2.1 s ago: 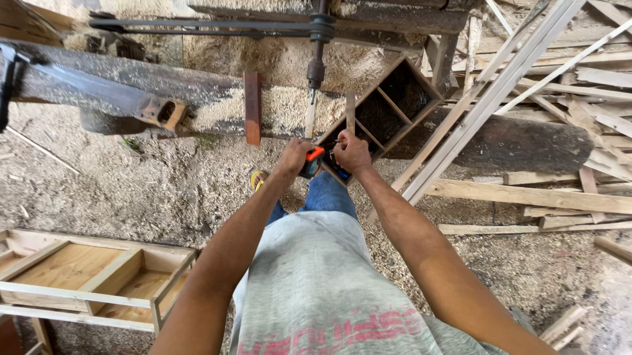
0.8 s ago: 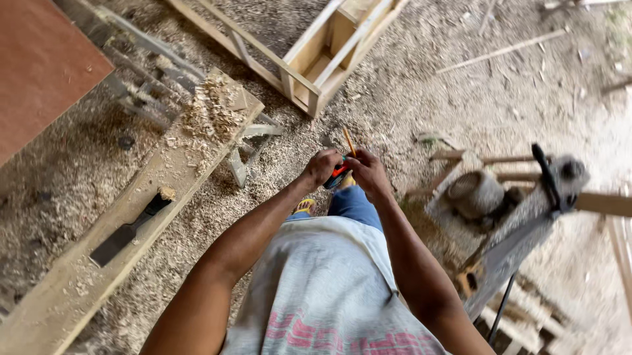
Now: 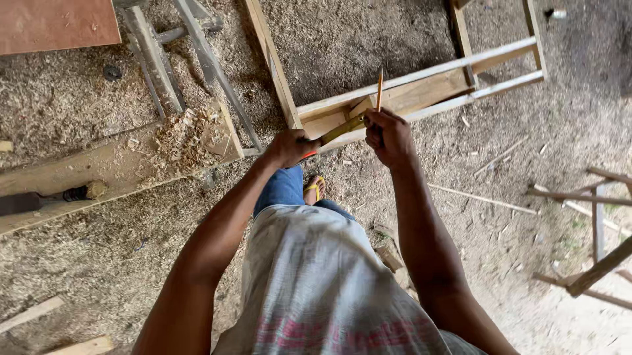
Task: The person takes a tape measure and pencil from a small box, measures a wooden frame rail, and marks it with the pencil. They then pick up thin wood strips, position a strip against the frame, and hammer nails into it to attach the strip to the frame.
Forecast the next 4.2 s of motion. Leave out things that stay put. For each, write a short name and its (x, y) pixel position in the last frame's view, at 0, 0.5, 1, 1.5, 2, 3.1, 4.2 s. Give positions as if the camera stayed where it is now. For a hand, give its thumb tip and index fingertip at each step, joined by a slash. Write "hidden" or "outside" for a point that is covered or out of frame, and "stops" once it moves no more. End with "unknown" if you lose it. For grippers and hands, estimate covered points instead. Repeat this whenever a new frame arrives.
black and orange tape measure: (307, 153) (285, 62) outside outside outside outside outside
yellow pencil: (379, 93) outside outside outside outside outside outside
left hand: (322, 144)/(306, 148) (294, 37)/(295, 48) outside outside outside outside outside
right hand: (372, 112)/(371, 119) (313, 0)/(316, 13) outside outside outside outside outside

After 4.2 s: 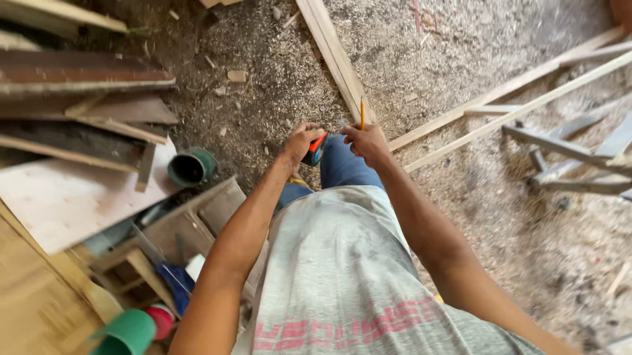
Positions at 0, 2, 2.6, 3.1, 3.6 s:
black and orange tape measure: (315, 149) outside outside outside outside
yellow pencil: (362, 114) outside hidden hidden outside
large wooden frame: (341, 69) outside outside outside outside
left hand: (320, 131)/(321, 128) outside outside outside outside
right hand: (344, 128)/(344, 136) outside unknown

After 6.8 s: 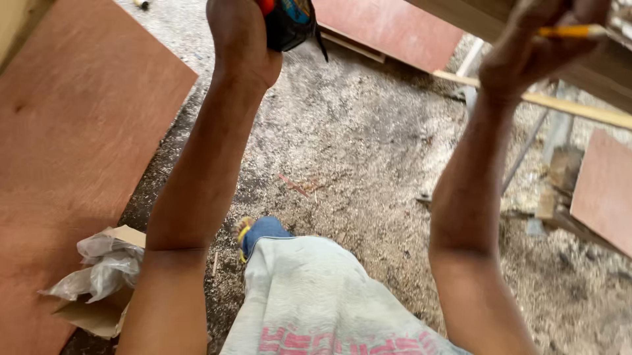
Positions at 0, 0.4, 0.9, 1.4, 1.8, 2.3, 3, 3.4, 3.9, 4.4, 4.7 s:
black and orange tape measure: (289, 20) outside outside (263, 10) (269, 85) outside outside outside outside (290, 31) (318, 23)
yellow pencil: (573, 32) outside outside outside outside outside outside outside outside outside (420, 14)
large wooden frame: (583, 64) outside outside outside outside outside outside outside outside outside outside
left hand: outside outside outside outside (257, 35)/(277, 44) outside outside outside outside outside outside
right hand: (572, 2)/outside outside outside outside outside outside outside outside outside outside outside

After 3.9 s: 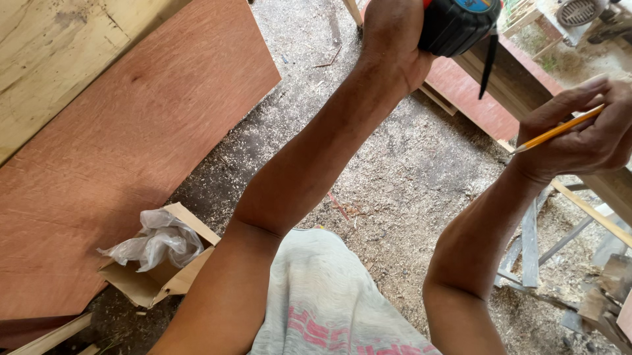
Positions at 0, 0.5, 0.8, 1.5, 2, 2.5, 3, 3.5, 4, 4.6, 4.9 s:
black and orange tape measure: (458, 20) (521, 156) (559, 165) (549, 166) (535, 176) (529, 195) (522, 190) (510, 196) (508, 196) (513, 196) (517, 194)
yellow pencil: (565, 127) (631, 170) outside (596, 95) (595, 88) (620, 105) (618, 114) (629, 127) outside outside outside
large wooden frame: (513, 84) (565, 106) (584, 116) (549, 95) (544, 99) (527, 93) (524, 100) (516, 106) (519, 108) (522, 103) (522, 101)
left hand: outside (509, 94)/(545, 128) (565, 96)/(595, 143) (568, 95)/(584, 140) (558, 115)/(573, 150) (540, 128)/(558, 152) (535, 130)/(559, 158) (524, 138)/(539, 171) (524, 135)/(539, 167) (531, 133)/(545, 167) (535, 130)/(551, 168)
right hand: (609, 83)/(593, 89) outside outside outside/(622, 119) outside/(608, 102) (601, 108)/(599, 103) (586, 111)/(586, 109) (572, 112)/(578, 108) (576, 116)/(583, 112) (584, 114)/(589, 111) (574, 112)/(582, 110)

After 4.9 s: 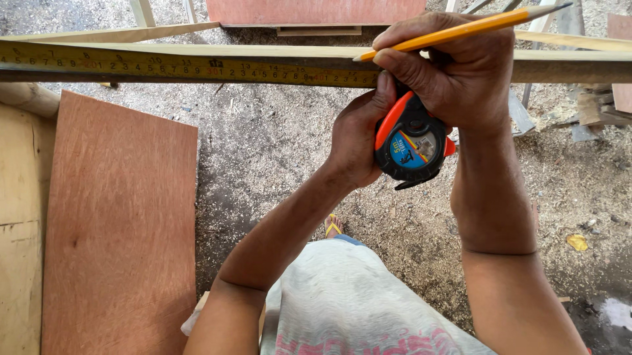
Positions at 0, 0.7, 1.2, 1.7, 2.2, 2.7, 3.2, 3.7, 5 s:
black and orange tape measure: (411, 139) (413, 140) (411, 142) (412, 147) (409, 149) (384, 178) (395, 174) (423, 160) hidden
yellow pencil: (459, 33) (467, 29) (439, 26) (464, 32) (513, 19) (507, 119) (472, 134) (469, 135) (489, 207)
large wooden frame: (341, 64) (342, 64) (338, 66) (338, 70) (341, 73) (341, 99) (334, 112) (317, 120) (369, 255)
left hand: (378, 75)/(423, 91) (381, 74)/(422, 86) (379, 76)/(424, 90) (382, 83)/(415, 87) (384, 84)/(425, 97) (344, 137)/(379, 137) (347, 132)/(382, 133) (360, 119)/(401, 116) unknown
right hand: (382, 54)/(388, 44) (387, 49)/(392, 40) (393, 39)/(396, 39) (389, 57)/(392, 51) (456, 24)/(449, 24) (457, 98)/(461, 72) (469, 102)/(482, 90) (437, 110)/(456, 103) (475, 167)/(469, 156)

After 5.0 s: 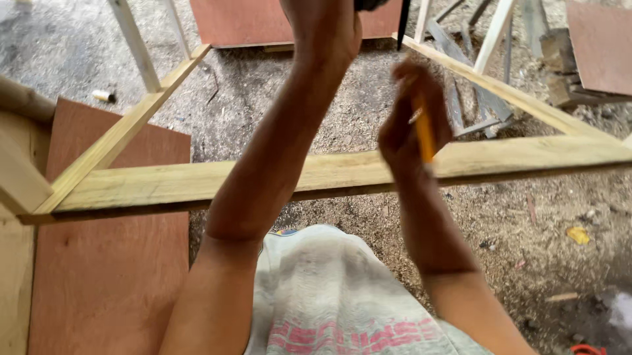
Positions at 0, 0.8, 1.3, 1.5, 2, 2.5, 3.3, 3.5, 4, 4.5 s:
black and orange tape measure: hidden (377, 100) (378, 144) (388, 150) (389, 146) (392, 152) (396, 160) stops
yellow pencil: (424, 133) (450, 49) (428, 63) (424, 74) (403, 95) (330, 114) stops
right hand: (406, 96)/(400, 87) (429, 33)/(420, 17) (432, 66)/(415, 49) (422, 78)/(402, 61) (393, 111)/(385, 102) (320, 123)/(321, 124) (323, 128)/(324, 118) stops

